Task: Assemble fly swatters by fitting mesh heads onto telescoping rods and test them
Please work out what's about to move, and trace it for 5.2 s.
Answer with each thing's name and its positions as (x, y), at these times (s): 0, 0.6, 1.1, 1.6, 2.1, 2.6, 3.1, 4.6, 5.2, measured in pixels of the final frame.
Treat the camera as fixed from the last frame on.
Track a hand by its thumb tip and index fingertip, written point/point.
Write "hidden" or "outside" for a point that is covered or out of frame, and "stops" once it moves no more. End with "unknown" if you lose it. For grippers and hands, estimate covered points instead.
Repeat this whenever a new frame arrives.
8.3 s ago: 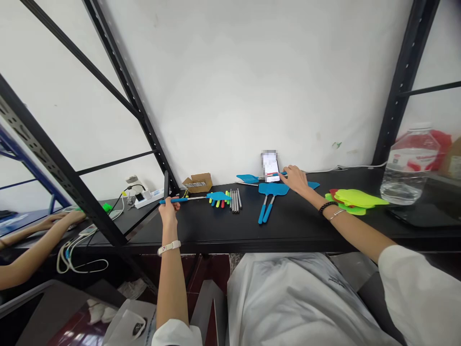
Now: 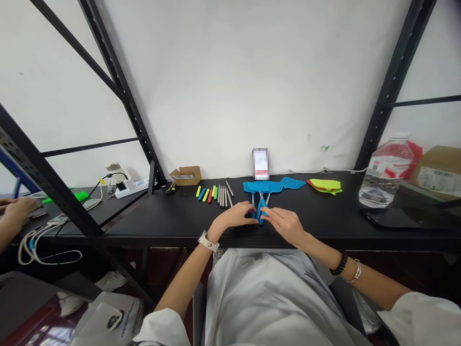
blue fly swatter: (267, 199) (275, 198) (274, 201) (275, 200) (281, 200) (288, 202) (298, 204) (299, 196) (299, 196)
blue fly swatter: (261, 198) (262, 198) (262, 199) (263, 199) (266, 199) (274, 200) hidden (286, 202) (286, 202)
blue fly swatter: (253, 199) (254, 199) (255, 200) (255, 199) (259, 199) (266, 198) (276, 203) stops
blue fly swatter: (262, 198) (268, 198) (269, 200) (269, 200) (273, 199) (281, 202) hidden (292, 201) (292, 201)
blue mesh swatter head: (292, 183) (292, 183) (292, 183) (290, 181) (290, 163) (262, 184) (257, 189) (258, 196) (256, 195)
silver telescoping rod: (229, 188) (229, 188) (229, 188) (229, 188) (229, 188) (229, 188) (229, 188) hidden (258, 214)
left hand: (260, 223)/(256, 216) (262, 228)/(268, 211) (265, 232)/(273, 213) (278, 230)/(281, 211) (287, 229)/(287, 210) (300, 224)/(297, 207) (308, 227)/(308, 208) (237, 190)/(233, 187) (254, 229)/(252, 233)
right hand: (265, 217)/(259, 211) (266, 223)/(266, 219) (273, 218)/(273, 217) (291, 188)/(293, 185) (297, 169)/(295, 168) (272, 189)/(269, 190) (264, 192)/(261, 191) (265, 200)/(266, 200) (264, 200)/(260, 196)

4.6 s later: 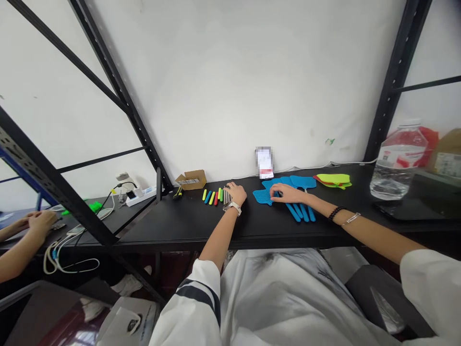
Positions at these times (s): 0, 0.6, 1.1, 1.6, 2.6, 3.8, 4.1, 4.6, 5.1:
silver telescoping rod: hidden (264, 215) (264, 216) (264, 217) (263, 220) (272, 223) (272, 222) (272, 215) (265, 189)
left hand: (243, 190)/(238, 188) (262, 230)/(260, 233) (265, 232)/(262, 236) (265, 232)/(262, 236) (266, 232)/(262, 234) (285, 241)/(275, 230) (283, 236)/(276, 229) (285, 230)/(280, 228) (278, 211)/(276, 206)
right hand: (271, 199)/(272, 199) (270, 199)/(266, 195) (267, 199)/(264, 195) (268, 200)/(265, 196) (271, 200)/(268, 198) (268, 200)/(269, 199) (268, 200)/(269, 199) (270, 200)/(269, 199) (268, 195)/(264, 194)

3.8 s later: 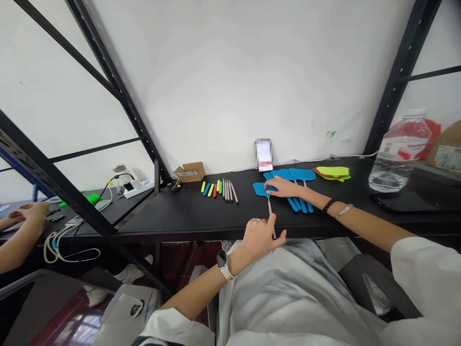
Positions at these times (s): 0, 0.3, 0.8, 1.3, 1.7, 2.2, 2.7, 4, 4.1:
blue mesh swatter head: (263, 188) (263, 188) (263, 187) (260, 185) (259, 191) (261, 189) (260, 184) (275, 171) (279, 172)
silver telescoping rod: (271, 213) (271, 212) (271, 206) (264, 179) (258, 152) (258, 147) (264, 157) (269, 215) (266, 213)
left hand: (283, 231)/(272, 221) (280, 226)/(274, 220) (283, 220)/(277, 219) (277, 202)/(275, 197) (263, 149)/(263, 155) (260, 142)/(260, 151) (267, 152)/(268, 159) (275, 199)/(274, 205) (275, 198)/(274, 204)
right hand: (267, 192)/(267, 191) (267, 192)/(267, 191) (269, 192)/(267, 191) (267, 187)/(263, 186) (263, 184)/(261, 184) (263, 181)/(262, 183) (264, 183)/(263, 184) (285, 163)/(283, 150) (287, 158)/(281, 153)

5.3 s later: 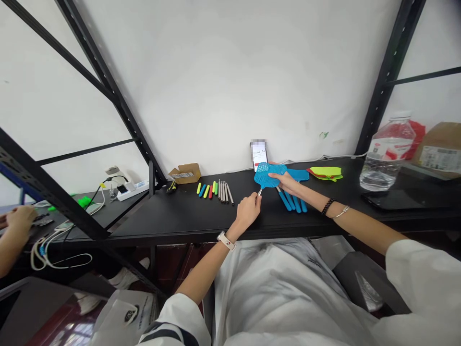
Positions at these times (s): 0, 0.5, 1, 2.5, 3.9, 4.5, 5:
blue mesh swatter head: (269, 175) (268, 175) (268, 175) (270, 173) (283, 159) (283, 159) (293, 133)
silver telescoping rod: (255, 203) (252, 212) (252, 212) (253, 211) (259, 192) (258, 190) (275, 173)
blue handle grip: (202, 190) (202, 190) (202, 190) (202, 190) (202, 190) (195, 187) (252, 193)
left hand: (260, 198)/(259, 203) (263, 192)/(260, 201) (260, 193)/(261, 201) (262, 190)/(265, 198) (198, 194)/(195, 197) (195, 195)/(193, 196) (254, 203)/(253, 199)
right hand: (269, 175)/(267, 162) (269, 174)/(265, 164) (268, 175)/(265, 163) (263, 194)/(254, 193) (266, 174)/(264, 177) (266, 179)/(263, 174) (280, 158)/(278, 156)

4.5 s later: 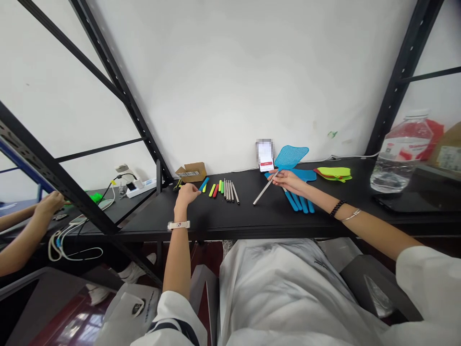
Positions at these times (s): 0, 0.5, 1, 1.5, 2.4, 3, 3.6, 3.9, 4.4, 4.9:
blue mesh swatter head: (290, 158) (302, 132) (278, 101) (270, 100) (259, 106) (254, 134) (311, 136) (314, 145) (291, 164) (289, 172)
silver telescoping rod: (264, 189) (282, 173) (274, 160) (266, 164) (264, 167) (262, 177) (278, 179) (267, 174) (247, 183) (247, 182)
blue handle grip: (204, 185) (260, 191) (266, 196) (267, 198) (266, 200) (266, 203) (267, 194) (246, 186) (221, 190) (223, 188)
left hand: (202, 193)/(200, 194) (260, 202)/(259, 197) (270, 205)/(271, 201) (270, 206)/(273, 205) (274, 206)/(275, 201) (272, 195)/(269, 203) (275, 197)/(271, 203) (257, 187)/(251, 194) (236, 189)/(229, 201) (236, 188)/(227, 194)
right hand: (273, 178)/(270, 173) (288, 157)/(285, 155) (277, 133)/(268, 136) (263, 135)/(263, 147) (257, 143)/(259, 153) (252, 172)/(266, 181) (267, 176)/(276, 185) (282, 164)/(275, 158) (296, 158)/(294, 158) (283, 164)/(279, 165)

